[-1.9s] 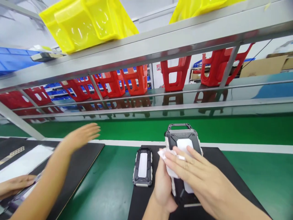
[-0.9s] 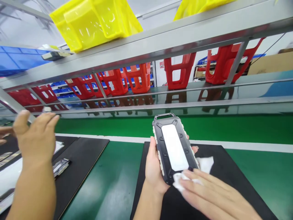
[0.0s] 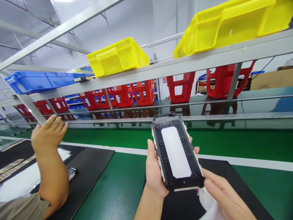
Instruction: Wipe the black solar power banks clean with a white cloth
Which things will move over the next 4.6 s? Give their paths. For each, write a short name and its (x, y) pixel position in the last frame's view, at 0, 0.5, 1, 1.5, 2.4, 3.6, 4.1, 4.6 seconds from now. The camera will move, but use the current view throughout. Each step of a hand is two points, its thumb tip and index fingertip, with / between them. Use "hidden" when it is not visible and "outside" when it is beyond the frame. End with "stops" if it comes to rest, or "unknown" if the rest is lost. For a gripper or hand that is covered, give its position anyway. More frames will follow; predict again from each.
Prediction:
black solar power bank: (176, 152) (182, 126) (197, 61) hidden hidden (208, 56) (176, 158) (180, 170)
white cloth: (211, 205) (213, 187) (243, 140) hidden hidden (264, 156) (206, 211) (219, 201)
left hand: (152, 138)/(184, 134) (154, 112)/(189, 109) unknown
right hand: (205, 176)/(194, 166) (209, 150)/(192, 149) (232, 81)/(209, 97) unknown

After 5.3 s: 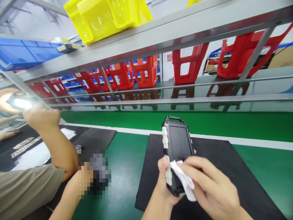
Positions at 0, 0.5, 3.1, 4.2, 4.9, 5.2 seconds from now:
black solar power bank: (179, 153) (182, 167) (172, 156) (186, 164) (179, 161) (175, 160)
white cloth: (184, 179) (200, 149) (194, 193) (206, 200) (201, 198) (217, 171)
left hand: (167, 158)/(192, 155) (160, 161)/(201, 163) (188, 175)/(158, 144) (218, 213)/(173, 148) (190, 174)/(172, 151) (186, 173)/(169, 151)
right hand: (192, 170)/(178, 167) (198, 137)/(194, 140) (182, 167)/(179, 165) (191, 157)/(184, 153) (184, 157)/(175, 155) (198, 151)/(188, 150)

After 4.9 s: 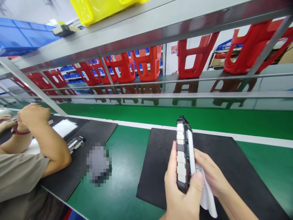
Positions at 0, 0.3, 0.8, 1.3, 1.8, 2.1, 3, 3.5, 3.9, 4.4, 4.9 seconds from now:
black solar power bank: (184, 155) (181, 154) (182, 156) (182, 163) (179, 151) (179, 151) (170, 143) (178, 139) (177, 135) stops
white cloth: (206, 193) (225, 167) (192, 182) (194, 137) (192, 183) (196, 150) (207, 166) (199, 179) (203, 170) (190, 145) (177, 165)
left hand: (198, 169)/(177, 145) (192, 167)/(173, 145) (192, 174)/(160, 147) (189, 177)/(165, 145) (177, 168)/(160, 139) (177, 171)/(163, 139) (158, 149)/(162, 138) (163, 140)/(165, 133) (165, 139)/(164, 132) (165, 142)/(160, 132) (161, 145)/(159, 134)
right hand: (190, 151)/(179, 149) (205, 145)/(193, 145) (187, 161)/(173, 163) (189, 131)/(183, 132) (191, 173)/(175, 167) (196, 148)/(185, 139) (203, 159)/(198, 163) (188, 146)/(181, 148) (199, 138)/(192, 141) (187, 146)/(182, 135) (187, 160)/(176, 158)

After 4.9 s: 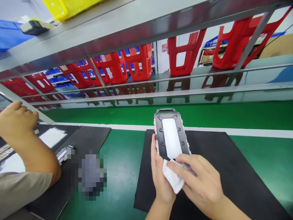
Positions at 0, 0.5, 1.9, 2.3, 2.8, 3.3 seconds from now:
black solar power bank: (171, 138) (178, 151) (176, 156) (178, 164) (172, 148) (172, 135)
white cloth: (174, 174) (194, 135) (183, 171) (198, 130) (206, 130) (207, 162)
left hand: (155, 152)/(153, 138) (159, 159)/(157, 143) (161, 163)/(189, 156) (157, 158)/(192, 154) (152, 146)/(186, 141) (152, 130)/(180, 125)
right hand: (185, 168)/(173, 166) (195, 131)/(188, 131) (182, 176)/(172, 154) (195, 128)/(184, 122) (200, 122)/(196, 123) (205, 138)/(204, 145)

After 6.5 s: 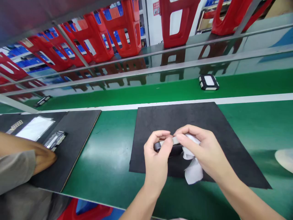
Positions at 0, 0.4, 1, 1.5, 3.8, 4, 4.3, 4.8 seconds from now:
white cloth: (193, 162) (192, 168) (191, 170) (198, 167) hidden (203, 169) (194, 165) (185, 162)
black solar power bank: hidden (161, 151) (159, 148) (160, 151) (169, 157) (165, 149) (159, 143) hidden
left hand: (169, 136)/(171, 135) (172, 141)/(173, 138) (176, 147)/(173, 144) (183, 163)/(169, 143) unknown
right hand: (177, 134)/(177, 142) (176, 138)/(178, 143) (179, 142)/(194, 144) (187, 157)/(189, 153) (193, 176)/(187, 167) (190, 171)/(183, 162) (178, 164)/(173, 157) (171, 159)/(167, 155)

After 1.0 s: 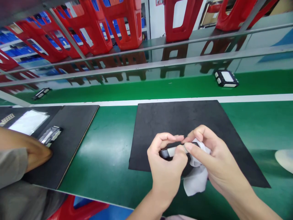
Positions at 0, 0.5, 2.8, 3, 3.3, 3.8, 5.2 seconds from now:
white cloth: (197, 171) (205, 168) hidden (210, 170) (201, 165) (191, 163) (178, 157)
black solar power bank: (179, 154) (184, 166) (187, 175) (185, 168) (181, 161) (171, 158) (156, 151)
left hand: (181, 146)/(178, 143) (188, 163)/(173, 142) unknown
right hand: (184, 141)/(199, 144) (193, 157)/(194, 153) (199, 177)/(191, 168) (195, 171)/(188, 162) (183, 164)/(177, 156) (175, 159)/(171, 154) (166, 153)/(163, 151)

